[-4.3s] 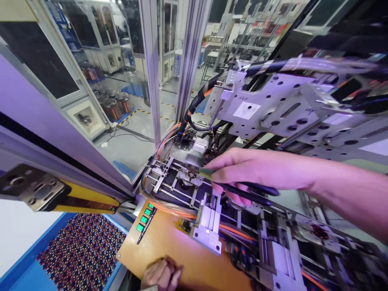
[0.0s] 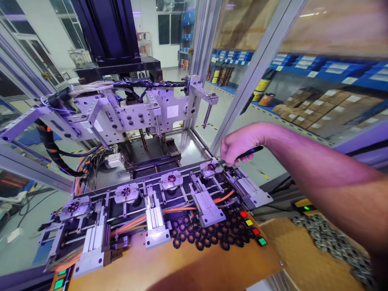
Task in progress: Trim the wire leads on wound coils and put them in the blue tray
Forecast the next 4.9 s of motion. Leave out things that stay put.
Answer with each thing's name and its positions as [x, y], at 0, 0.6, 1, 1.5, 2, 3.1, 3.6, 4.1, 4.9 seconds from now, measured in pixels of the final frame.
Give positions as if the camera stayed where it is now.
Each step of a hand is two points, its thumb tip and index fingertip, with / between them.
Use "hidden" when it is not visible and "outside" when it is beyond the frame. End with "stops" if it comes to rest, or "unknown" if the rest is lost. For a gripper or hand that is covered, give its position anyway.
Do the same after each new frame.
wire cutters with dark handles: [242, 155] [240, 156] outside [147, 279] outside stops
copper-wound coil: [73, 207] [73, 207] [73, 207] [73, 207] [73, 207] hidden outside stops
copper-wound coil: [126, 192] [126, 192] [126, 192] [126, 192] [126, 192] [129, 284] outside stops
copper-wound coil: [172, 179] [172, 179] [172, 179] [172, 179] [172, 179] [172, 179] [172, 179] [172, 179] [157, 211]
copper-wound coil: [212, 167] [212, 167] [212, 167] [212, 167] [212, 167] [212, 167] [212, 167] [212, 167] [212, 184]
right hand: [228, 164]/[236, 166] [225, 164]/[231, 167] outside outside [134, 218]/[131, 211] [129, 290]/outside outside/[133, 288] [209, 175]/[207, 167] [216, 195]/[217, 195]

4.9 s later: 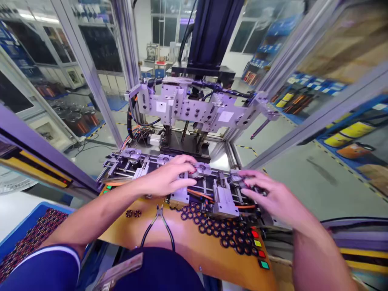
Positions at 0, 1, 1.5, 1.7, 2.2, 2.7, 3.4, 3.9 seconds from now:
copper-wound coil: [195, 171] hidden hidden hidden hidden hidden hidden [125, 223]
copper-wound coil: [241, 181] hidden hidden hidden hidden hidden hidden [129, 227]
black unwound stator core: hidden hidden hidden [121, 224] [117, 216] [127, 212] [135, 160] [133, 154]

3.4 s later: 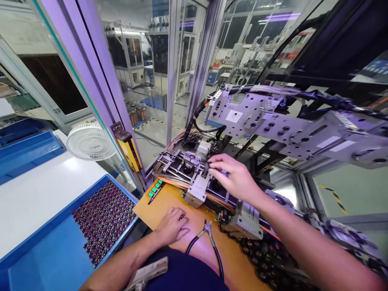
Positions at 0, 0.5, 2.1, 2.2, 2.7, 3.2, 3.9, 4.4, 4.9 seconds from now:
black unwound stator core: [207, 166] [192, 156] stops
black unwound stator core: hidden hidden hidden hidden [270, 275] [257, 288] [240, 177] [230, 172] [230, 171]
left hand: [191, 232]/[190, 222] [178, 225]/[173, 205] [190, 167]/[191, 157] [192, 166]/[193, 156] [197, 168]/[197, 153] outside/[251, 268] [175, 215]/[172, 200] stops
right hand: [210, 170]/[207, 172] [192, 158]/[192, 158] [229, 282]/[219, 263] outside/[225, 272] [269, 281]/[259, 270] outside [241, 182]/[236, 184] [233, 175]/[228, 176] [235, 177]/[228, 177]

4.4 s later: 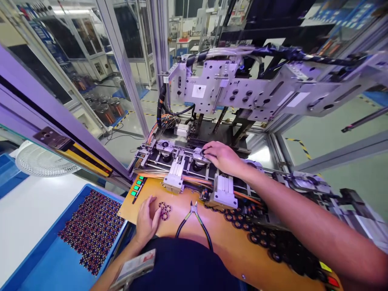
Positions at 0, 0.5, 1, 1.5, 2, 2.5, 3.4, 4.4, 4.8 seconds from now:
black unwound stator core: hidden hidden hidden hidden [267, 242] [232, 253] [254, 162] [252, 161] [250, 162]
left hand: [158, 208]/[154, 197] [158, 207]/[153, 197] [159, 198]/[159, 186] [206, 167]/[208, 154] [221, 230]/[230, 212] [231, 260]/[238, 239] [152, 203]/[149, 194] [155, 203]/[153, 195] [155, 204]/[152, 195]
right hand: [206, 155]/[202, 157] [208, 156]/[203, 158] [249, 186]/[236, 172] [281, 276]/[274, 263] [260, 244]/[250, 239] [234, 255]/[227, 256] [260, 162]/[252, 164] [257, 164]/[248, 165] [271, 177]/[248, 167]

